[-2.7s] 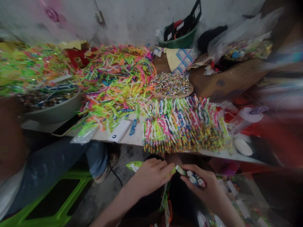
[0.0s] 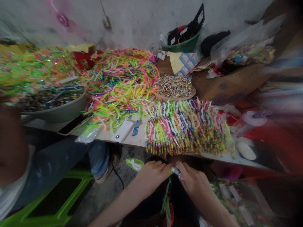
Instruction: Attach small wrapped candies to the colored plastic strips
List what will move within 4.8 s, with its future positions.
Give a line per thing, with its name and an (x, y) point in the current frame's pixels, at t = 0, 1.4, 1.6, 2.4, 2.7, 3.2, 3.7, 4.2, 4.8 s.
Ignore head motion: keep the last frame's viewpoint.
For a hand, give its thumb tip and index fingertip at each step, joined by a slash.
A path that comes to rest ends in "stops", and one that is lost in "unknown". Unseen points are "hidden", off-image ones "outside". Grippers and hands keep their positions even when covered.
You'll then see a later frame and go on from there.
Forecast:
bunch of lime and white plastic strips: (137, 165) hidden hidden (144, 165) (144, 165) (140, 159) hidden hidden hidden
handful of small wrapped candies: (178, 172) (233, 141) (202, 164) (190, 184) (189, 188) (178, 175) (186, 147) hidden hidden
right hand: (178, 172)/(176, 165) (227, 138)/(227, 139) (199, 164)/(196, 161) (181, 181)/(178, 178) (180, 188)/(179, 186) (171, 175)/(174, 176) (180, 146)/(182, 144) (172, 208)/(171, 214) (167, 217)/(169, 216)

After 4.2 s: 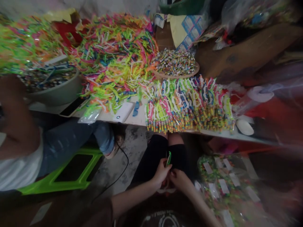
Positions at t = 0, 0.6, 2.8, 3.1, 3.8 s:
bunch of orange and green plastic strips: (167, 169) (166, 171) (178, 193) (178, 186) (175, 162)
left hand: (170, 165)/(169, 160) (170, 174)/(168, 166) (178, 200)/(179, 193) unknown
right hand: (171, 174)/(170, 178) (167, 180)/(168, 179) unknown

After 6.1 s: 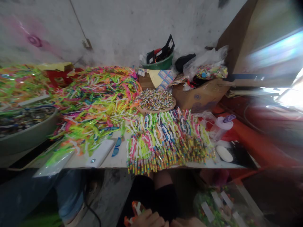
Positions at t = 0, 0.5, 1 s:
pink plastic strip with candy: hidden (191, 154) (201, 134)

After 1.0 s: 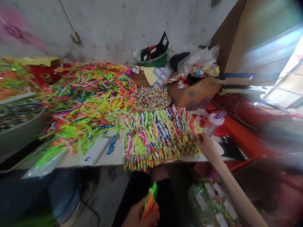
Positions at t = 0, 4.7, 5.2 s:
right hand: (197, 138)/(196, 135) (148, 105)/(148, 104) unknown

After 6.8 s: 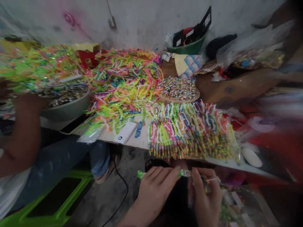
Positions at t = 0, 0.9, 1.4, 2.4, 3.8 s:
bunch of orange and green plastic strips: (159, 174) (157, 174) (150, 175) (154, 181) (147, 177)
handful of small wrapped candies: (205, 183) (196, 182) (186, 196) (188, 162) (191, 174)
left hand: (177, 179)/(181, 170) (172, 178)/(178, 169) (165, 190)/(174, 181) (169, 174)/(169, 179) (171, 176)/(169, 177)
right hand: (194, 170)/(195, 175) (185, 173)/(185, 180) (179, 199)/(177, 201) (180, 158)/(180, 156) (178, 165)/(183, 176)

